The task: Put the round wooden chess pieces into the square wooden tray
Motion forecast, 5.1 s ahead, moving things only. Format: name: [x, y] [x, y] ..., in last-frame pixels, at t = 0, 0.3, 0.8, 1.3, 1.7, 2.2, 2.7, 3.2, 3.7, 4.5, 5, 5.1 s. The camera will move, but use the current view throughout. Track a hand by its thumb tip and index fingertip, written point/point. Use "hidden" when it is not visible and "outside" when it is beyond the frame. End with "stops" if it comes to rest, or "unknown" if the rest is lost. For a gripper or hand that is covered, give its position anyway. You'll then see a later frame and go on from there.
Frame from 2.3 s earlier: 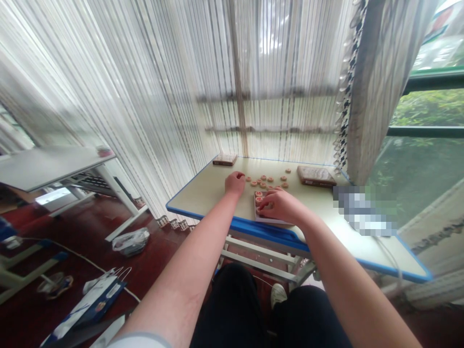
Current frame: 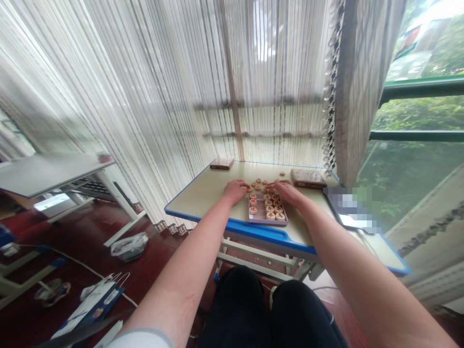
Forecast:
round wooden chess piece: hidden [276, 185] [278, 188] [278, 189] [280, 185] [277, 185] [253, 207] [252, 210] hidden hidden hidden hidden

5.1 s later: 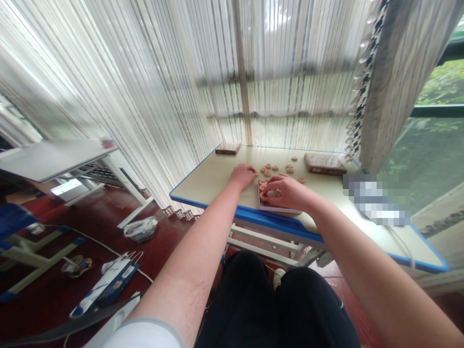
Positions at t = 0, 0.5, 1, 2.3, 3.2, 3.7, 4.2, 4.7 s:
round wooden chess piece: hidden hidden [255, 174] [270, 169] [296, 173] [284, 184] [266, 203] hidden
left hand: [257, 174]/[255, 173] [255, 174]/[254, 172] [257, 174]/[254, 173] [272, 178]/[271, 169] [253, 177]/[254, 170] [252, 176]/[251, 162] stops
right hand: [266, 198]/[263, 196] [268, 192]/[264, 189] [269, 191]/[264, 191] [274, 173]/[273, 166] [307, 176]/[295, 170] [282, 190]/[281, 179] [266, 206]/[264, 204] [268, 206]/[262, 204]

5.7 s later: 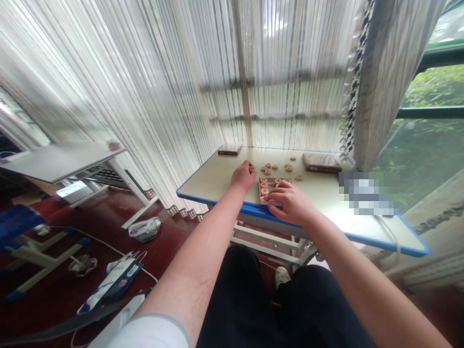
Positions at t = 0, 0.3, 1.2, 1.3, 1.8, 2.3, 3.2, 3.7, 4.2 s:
right hand: [270, 205]/[265, 203] [270, 201]/[266, 197] [266, 201]/[263, 197] [267, 201]/[263, 196] [269, 198]/[266, 194] [272, 194]/[269, 192] [295, 164]/[293, 160] [291, 169]/[290, 165] [299, 175]/[295, 171]

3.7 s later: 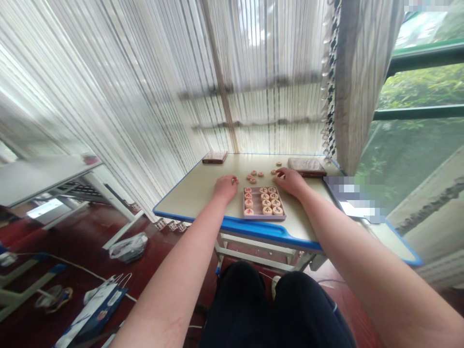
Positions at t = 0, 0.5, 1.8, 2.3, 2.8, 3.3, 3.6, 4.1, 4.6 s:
round wooden chess piece: hidden [283, 176] [280, 178] [273, 172] [247, 197] stops
left hand: [234, 182]/[235, 178] [234, 183]/[235, 181] [235, 184]/[239, 177] [234, 184]/[238, 177] [235, 185]/[237, 177] [235, 185]/[238, 178] [236, 185]/[238, 178] [236, 185]/[238, 179] [246, 184]/[240, 180]
right hand: [275, 176]/[275, 172] [284, 183]/[280, 177] [277, 180]/[280, 179] [272, 177]/[274, 175] [251, 212]/[249, 206] [249, 216]/[247, 210] [249, 216]/[246, 210] [253, 192]/[249, 190] [254, 191]/[251, 191]

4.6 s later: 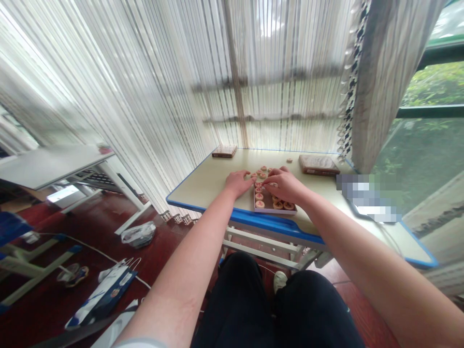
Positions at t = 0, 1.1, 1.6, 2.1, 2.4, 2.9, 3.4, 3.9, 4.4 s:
round wooden chess piece: [270, 170] [270, 170] [268, 170] [262, 162] [265, 160] [274, 163] [274, 162] [268, 177] [266, 188]
left hand: [257, 178]/[250, 175] [264, 164]/[267, 160] [269, 170]/[269, 170] [264, 163]/[265, 159] [268, 159]/[264, 158] [276, 161]/[273, 161] [276, 164]/[272, 162] [254, 149]/[255, 152] [254, 151]/[255, 155]
right hand: [265, 186]/[262, 186] [283, 167]/[279, 165] [282, 169]/[279, 167] [281, 169]/[278, 168] [280, 168]/[277, 167] [277, 165]/[276, 162] [278, 163]/[277, 161] [270, 178]/[269, 175] [269, 189]/[268, 186]

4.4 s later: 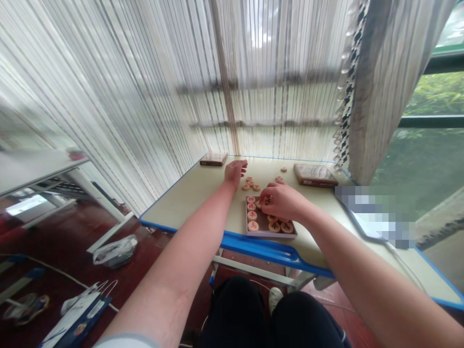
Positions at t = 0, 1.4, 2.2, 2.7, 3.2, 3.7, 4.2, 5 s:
round wooden chess piece: [279, 180] hidden [280, 179] [279, 179] [277, 175] [259, 196] [258, 200] [259, 200]
left hand: [246, 161]/[247, 165] [250, 171]/[251, 173] [257, 180]/[255, 175] [253, 177]/[254, 175] stops
right hand: [262, 206]/[261, 202] [270, 186]/[263, 181] [282, 181]/[277, 178] [279, 182]/[277, 179] [275, 179]/[275, 172] [261, 201]/[258, 195] stops

